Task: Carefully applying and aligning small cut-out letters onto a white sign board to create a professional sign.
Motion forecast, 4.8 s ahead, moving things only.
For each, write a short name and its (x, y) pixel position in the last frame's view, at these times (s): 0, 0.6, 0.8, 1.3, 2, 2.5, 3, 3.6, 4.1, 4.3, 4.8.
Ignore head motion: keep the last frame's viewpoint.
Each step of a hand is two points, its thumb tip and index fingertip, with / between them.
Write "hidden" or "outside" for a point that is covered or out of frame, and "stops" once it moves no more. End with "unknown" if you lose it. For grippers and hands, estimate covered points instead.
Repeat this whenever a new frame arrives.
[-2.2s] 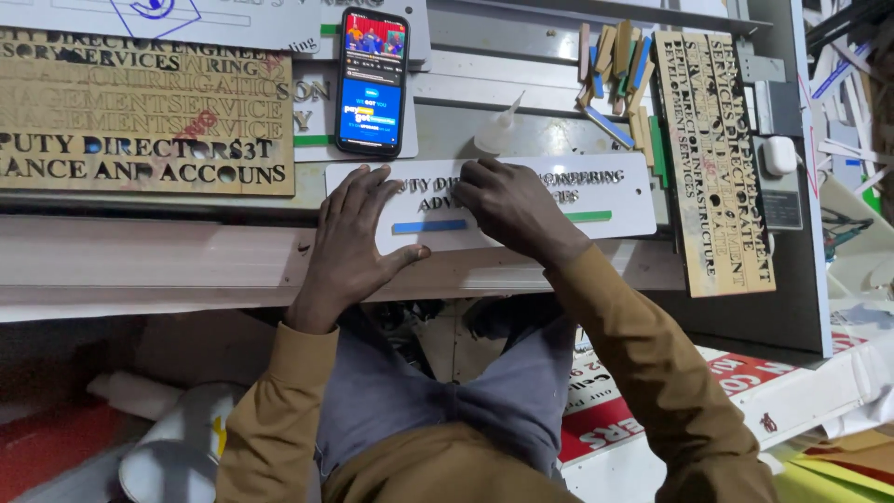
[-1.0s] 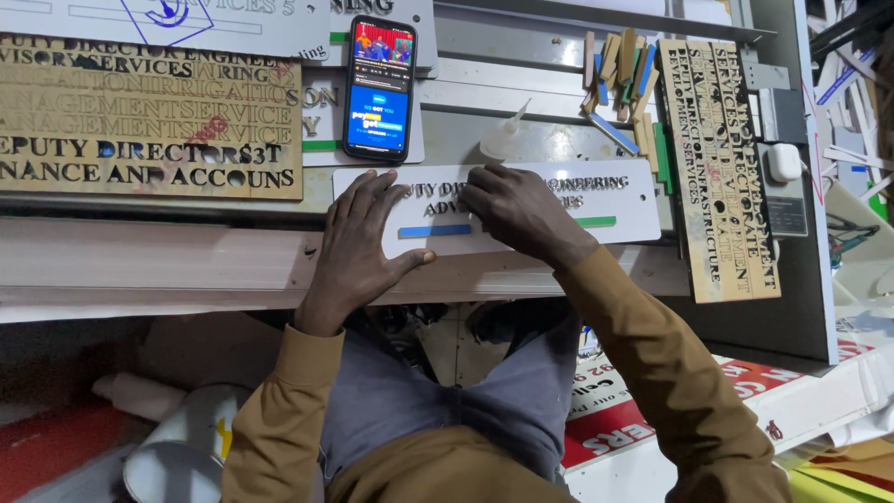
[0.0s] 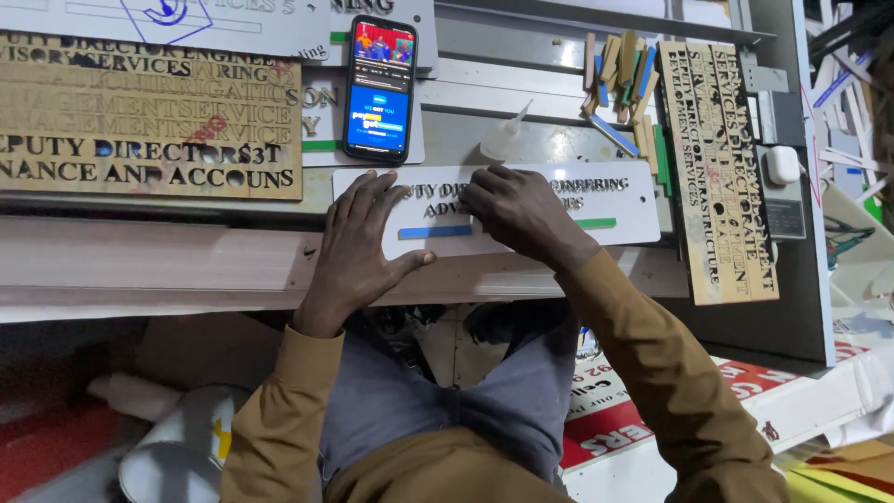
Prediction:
right hand: (463, 205)/(470, 203) (461, 203)/(471, 205) (464, 200)/(473, 202) (464, 200)/(470, 205) (466, 201)/(470, 201) (461, 201)/(469, 202) (462, 203)/(466, 200) (465, 205)/(466, 209) (468, 202)/(469, 199) (471, 198)/(475, 191) (517, 223)/(515, 232)

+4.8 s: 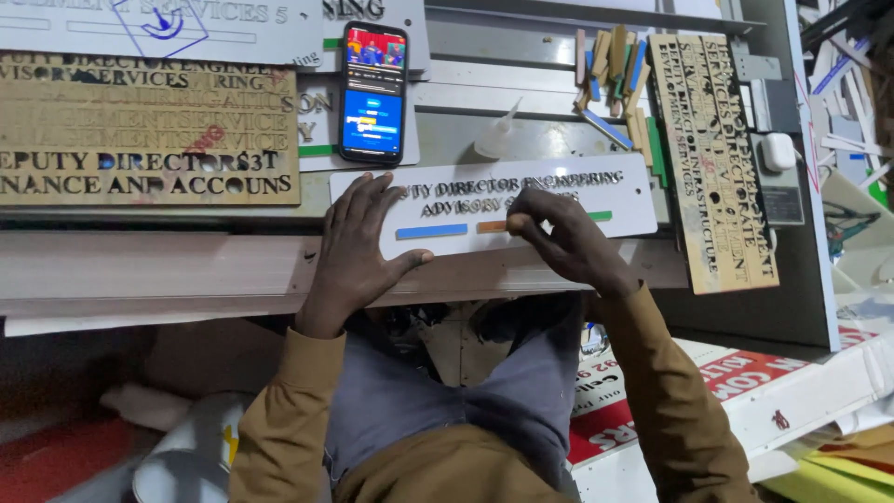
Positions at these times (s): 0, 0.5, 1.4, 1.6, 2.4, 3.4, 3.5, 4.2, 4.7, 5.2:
small cut-out letter: hidden (509, 224) (519, 253) (493, 225) (462, 204) (462, 208) (461, 206) (463, 201) hidden hidden
left hand: (436, 258)/(403, 193) (438, 252)/(402, 193) (468, 244)/(443, 192) (467, 241)/(442, 190) (464, 244)/(440, 191) stops
right hand: (509, 219)/(508, 228) (518, 236)/(508, 233) (520, 251)/(518, 247) (493, 226)/(496, 223) (477, 221)/(468, 208) (475, 221)/(472, 214) (473, 220)/(471, 213) (478, 217)/(464, 202) (480, 209)/(465, 197) (466, 203)/(465, 193)

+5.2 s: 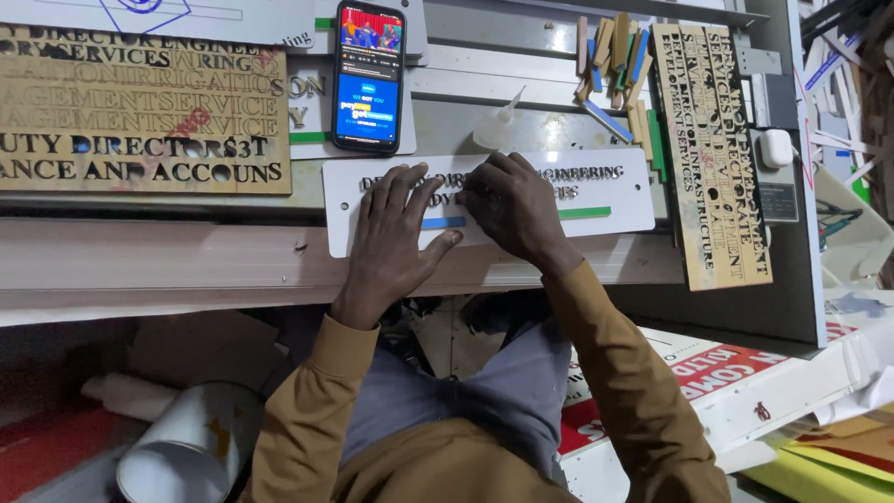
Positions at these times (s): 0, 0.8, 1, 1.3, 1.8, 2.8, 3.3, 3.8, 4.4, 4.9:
right hand: (466, 197)/(465, 186) (471, 198)/(464, 197) (466, 198)/(465, 198) (464, 206)/(469, 194) (514, 198)/(505, 208) (472, 204)/(473, 198) (474, 190)/(475, 183) (474, 198)/(471, 193) (474, 191)/(474, 186) (502, 205)/(500, 216)

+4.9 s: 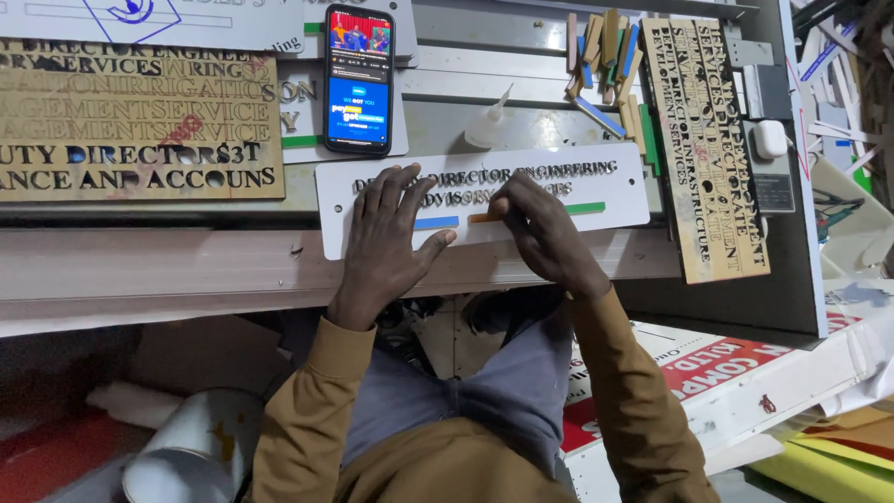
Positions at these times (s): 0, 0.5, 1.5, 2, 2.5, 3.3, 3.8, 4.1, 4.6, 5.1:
right hand: (493, 203)/(492, 214) (476, 197)/(470, 191) (481, 196)/(481, 193) (484, 203)/(479, 202) (462, 186)/(465, 187) (491, 203)/(502, 219) (491, 220)/(484, 209) (480, 195)/(473, 195) stops

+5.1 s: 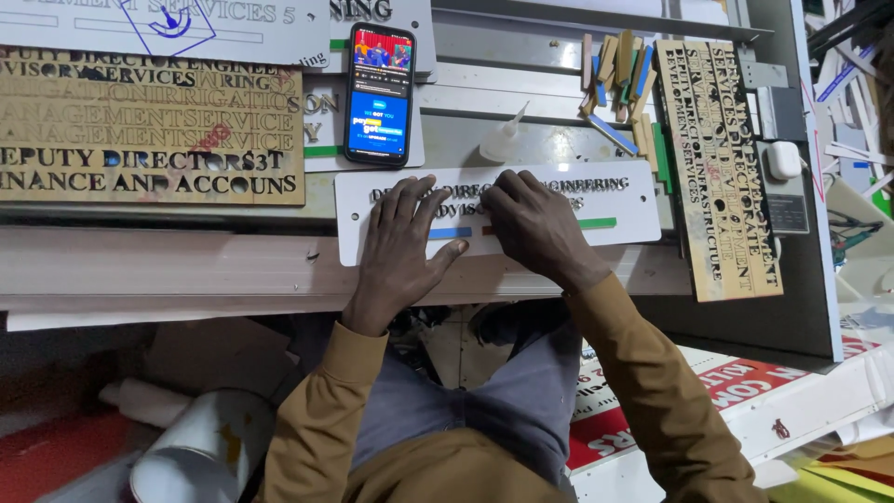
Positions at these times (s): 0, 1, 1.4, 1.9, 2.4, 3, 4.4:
left hand: (467, 246)/(448, 195) (468, 244)/(447, 195) (467, 246)/(448, 195) (464, 244)/(448, 193) (462, 246)/(447, 195) (469, 243)/(447, 195) (485, 214)/(476, 211)
right hand: (494, 210)/(491, 209) (502, 202)/(495, 198) (489, 202)/(491, 205) (488, 207)/(497, 203) (500, 199)/(497, 198) (518, 254)/(508, 255) (508, 196)/(506, 191)

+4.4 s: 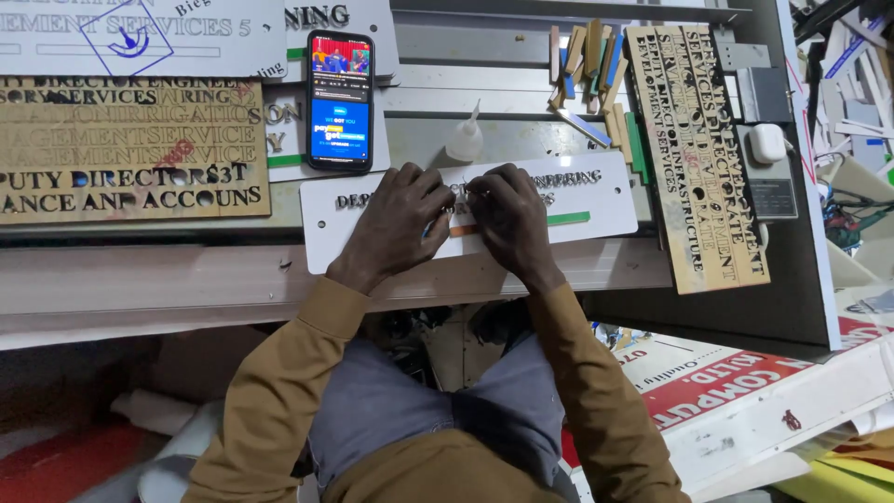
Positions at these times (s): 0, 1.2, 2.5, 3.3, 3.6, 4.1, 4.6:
left hand: (449, 215)/(441, 213) (448, 215)/(443, 210) (442, 212)/(444, 211) (467, 251)/(461, 251) (439, 220)/(437, 214) (455, 242)/(428, 186) (451, 239)/(428, 186)
right hand: (471, 196)/(469, 191) (472, 196)/(469, 192) (472, 196)/(469, 190) (471, 196)/(469, 191) (472, 197)/(470, 191) (470, 211)/(463, 203) (467, 212)/(461, 209)

